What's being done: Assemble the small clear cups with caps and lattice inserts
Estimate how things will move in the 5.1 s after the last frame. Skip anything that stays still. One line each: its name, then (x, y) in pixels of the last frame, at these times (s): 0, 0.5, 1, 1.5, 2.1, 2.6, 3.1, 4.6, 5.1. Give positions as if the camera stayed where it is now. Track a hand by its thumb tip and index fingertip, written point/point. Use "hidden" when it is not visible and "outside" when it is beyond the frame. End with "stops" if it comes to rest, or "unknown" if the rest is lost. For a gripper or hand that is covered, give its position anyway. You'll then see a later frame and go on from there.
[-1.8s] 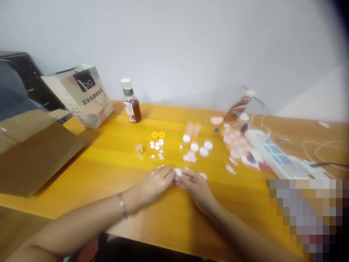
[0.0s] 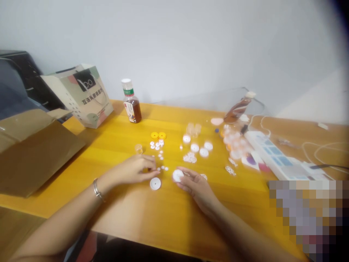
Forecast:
white disc with center hole: (155, 183) (155, 183) (168, 169) (173, 171) (173, 177) (171, 175) (175, 172) hidden hidden
small white plastic insert: (161, 143) (161, 143) (161, 143) (161, 143) (161, 143) (161, 143) (161, 143) (179, 169) (177, 171)
left hand: (159, 173)/(154, 177) (150, 188)/(160, 171) (166, 172)/(172, 164) (172, 176)/(173, 170) (177, 183)/(173, 182) (174, 184)/(172, 177) (150, 148)/(149, 140) (178, 168)/(183, 169) (175, 170)/(180, 171)
right hand: (181, 174)/(178, 168) (178, 178)/(177, 167) (178, 178)/(177, 168) (176, 180)/(175, 169) (175, 184)/(172, 173) (176, 182)/(174, 167) (180, 176)/(177, 167) stops

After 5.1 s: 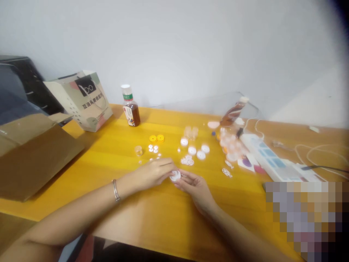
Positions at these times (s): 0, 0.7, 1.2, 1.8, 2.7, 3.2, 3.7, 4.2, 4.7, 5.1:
white round cap: (175, 177) (173, 178) (172, 182) (174, 183) (172, 188) (173, 186) (170, 190) (170, 191) (173, 190) (170, 194)
small clear cup: (139, 151) (139, 149) (170, 174) (171, 177) (170, 180) (172, 178) (169, 185) stops
left hand: (172, 173)/(177, 174) (145, 152)/(146, 141) (172, 179)/(174, 168) (173, 179)/(179, 171) (175, 180)/(170, 175) (173, 177)/(174, 169) (172, 179)/(176, 176) (168, 183)/(172, 182) (173, 183)/(166, 182) (167, 183)/(177, 182)
right hand: (177, 180)/(175, 169) (176, 179)/(174, 171) (175, 182)/(171, 174) (172, 188)/(170, 176) (172, 193)/(168, 183) (174, 187)/(169, 177) (172, 190)/(167, 183) (169, 197)/(165, 186) (170, 194)/(165, 185) (171, 195)/(165, 189)

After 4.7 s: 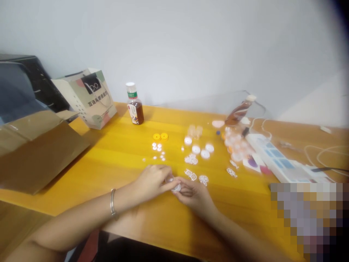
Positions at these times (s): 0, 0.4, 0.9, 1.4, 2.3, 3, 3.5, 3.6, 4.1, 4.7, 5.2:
white round cap: (177, 188) (173, 191) (176, 186) (179, 183) (178, 185) (179, 188) (173, 180) (172, 176) (170, 179) (172, 176) (173, 176)
small clear cup: (173, 183) (173, 183) (174, 177) (178, 175) (178, 176) (179, 178) (172, 169) stops
left hand: (178, 181)/(170, 180) (172, 181)/(182, 180) (178, 179)/(174, 173) (178, 176)/(182, 162) (179, 178)/(179, 168) (177, 174)/(180, 168) (169, 170)/(172, 165) (167, 167)/(169, 162) (168, 169)/(171, 163) (172, 170)/(165, 162) (171, 170)/(172, 163)
right hand: (174, 192)/(169, 183) (175, 193)/(169, 187) (175, 190)/(171, 181) (178, 185)/(174, 176) (178, 187)/(174, 179) (183, 187)/(176, 183) (175, 182)/(169, 171) (172, 179)/(167, 166) (172, 181)/(168, 170) (170, 182)/(170, 168) (172, 182)/(170, 167)

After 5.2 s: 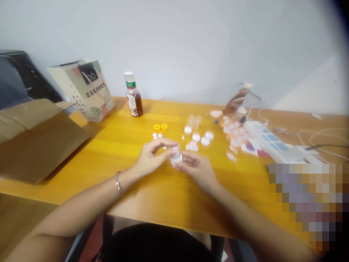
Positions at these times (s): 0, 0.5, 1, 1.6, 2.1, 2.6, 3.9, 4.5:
right hand: (175, 164)/(173, 152) (176, 164)/(172, 154) (175, 165)/(172, 157) (175, 165)/(170, 163) (175, 164)/(174, 167) (173, 164)/(172, 166) stops

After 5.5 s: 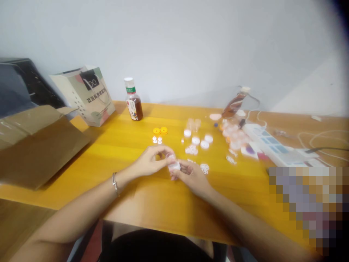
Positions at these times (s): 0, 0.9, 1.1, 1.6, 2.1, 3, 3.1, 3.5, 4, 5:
white round cap: (174, 167) (176, 160) (178, 159) (179, 160) (175, 161) hidden hidden hidden hidden hidden
small clear cup: (172, 159) (172, 154) (174, 153) (175, 153) (175, 159) hidden hidden hidden hidden hidden
left hand: (174, 159)/(174, 158) (176, 162)/(176, 161) (177, 161)/(177, 161) (178, 162)/(177, 161) (176, 166)/(173, 158) (184, 212)/(191, 201) (184, 210)/(192, 200) (184, 208)/(192, 200) (184, 208)/(192, 200) (176, 208)/(179, 203)
right hand: (170, 170)/(170, 170) (177, 161)/(170, 167) (180, 160)/(172, 170) (184, 155)/(173, 163) (173, 166)/(173, 156) unknown

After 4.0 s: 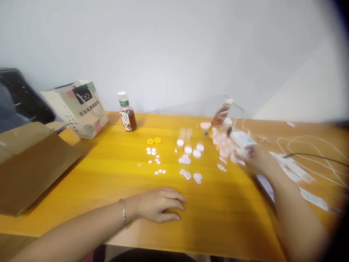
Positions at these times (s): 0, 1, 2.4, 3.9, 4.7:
orange disc with center hole: (150, 141) (150, 141) (150, 141) (166, 172) (170, 180)
small white plastic insert: (149, 152) (149, 152) (166, 177) (167, 178) hidden
left hand: (179, 221)/(186, 212) (171, 222)/(174, 216) (163, 173)/(165, 175) (163, 175)/(165, 167) (169, 179)/(169, 180)
right hand: (237, 150)/(247, 151) (172, 204)/(180, 209) (177, 179)/(183, 189) (179, 176)/(184, 188) (176, 178)/(178, 180)

